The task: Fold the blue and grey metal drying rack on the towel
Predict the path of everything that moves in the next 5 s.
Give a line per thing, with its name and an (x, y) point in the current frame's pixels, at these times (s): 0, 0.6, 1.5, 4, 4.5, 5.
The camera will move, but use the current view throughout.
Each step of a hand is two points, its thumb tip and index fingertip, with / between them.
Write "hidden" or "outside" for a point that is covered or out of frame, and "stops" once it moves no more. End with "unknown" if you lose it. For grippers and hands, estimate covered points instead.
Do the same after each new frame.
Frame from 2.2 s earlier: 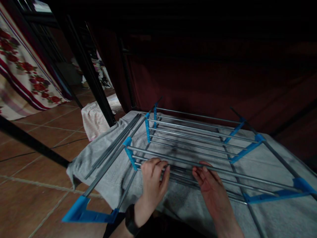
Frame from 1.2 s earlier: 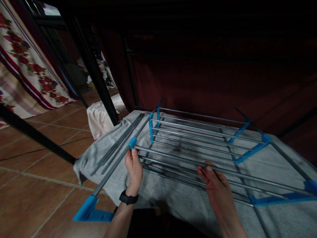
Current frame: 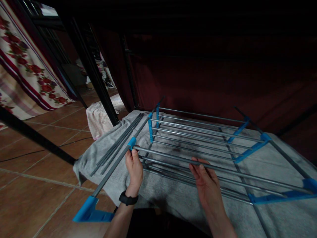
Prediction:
blue and grey metal drying rack: (190, 153) (190, 154) (190, 154) (200, 154) (190, 155) (194, 158)
right hand: (201, 167)/(201, 162) (199, 166)/(200, 163) (199, 164)/(199, 164) (306, 201)/outside (305, 200)/outside (311, 207)/outside

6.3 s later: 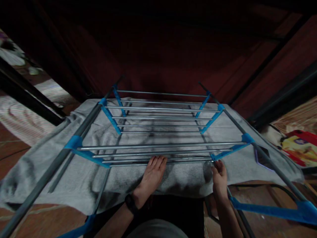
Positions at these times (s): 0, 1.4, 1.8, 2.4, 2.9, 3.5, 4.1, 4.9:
left hand: (160, 168)/(167, 160) (192, 157)/(196, 156) unknown
right hand: (213, 166)/(218, 160) (215, 155)/(215, 153) (215, 154)/(214, 152) (215, 157)/(214, 151) (216, 156)/(214, 152) (215, 156)/(213, 153) (214, 156)/(217, 152) (216, 156)/(217, 154)

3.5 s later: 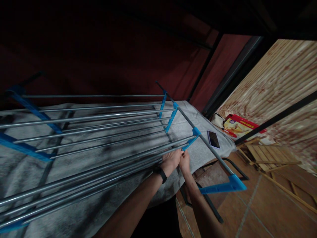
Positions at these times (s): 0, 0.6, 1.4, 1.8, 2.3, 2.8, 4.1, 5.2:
left hand: (182, 152)/(181, 152) (144, 174)/(148, 170) (141, 176)/(141, 175) (141, 176)/(140, 174) (142, 184)/(149, 174) (142, 174)/(148, 167) (135, 182)/(139, 174) (130, 191)/(131, 182)
right hand: (179, 153)/(178, 150) (178, 153)/(181, 148) (180, 153)/(181, 150) (179, 153)/(180, 150) (179, 155)/(180, 150) (179, 159)/(179, 154) (177, 160)/(180, 159) (177, 160)/(180, 159)

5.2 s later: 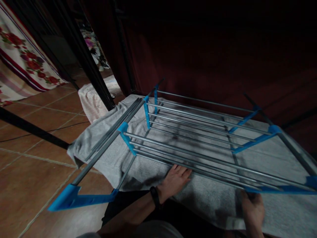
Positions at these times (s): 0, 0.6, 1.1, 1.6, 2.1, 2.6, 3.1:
blue and grey metal drying rack: (187, 144) (187, 144) (187, 142) (187, 134) (188, 133) (189, 135) (190, 135)
left hand: (187, 179)/(190, 174) (139, 153)/(136, 150) (138, 152)/(136, 153) (143, 145)/(141, 145) (144, 143)/(142, 142) (144, 146)/(141, 145) (144, 146)/(141, 146)
right hand: (242, 191)/(245, 193) (245, 190)/(245, 186) (248, 189)/(247, 184) unknown

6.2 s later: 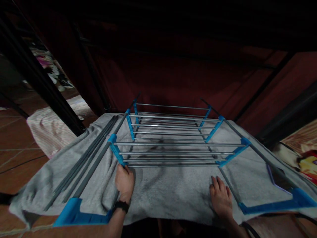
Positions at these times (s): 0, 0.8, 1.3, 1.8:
right hand: (213, 189)/(210, 179) (213, 190)/(209, 181) (212, 190)/(208, 184) (212, 191)/(208, 186)

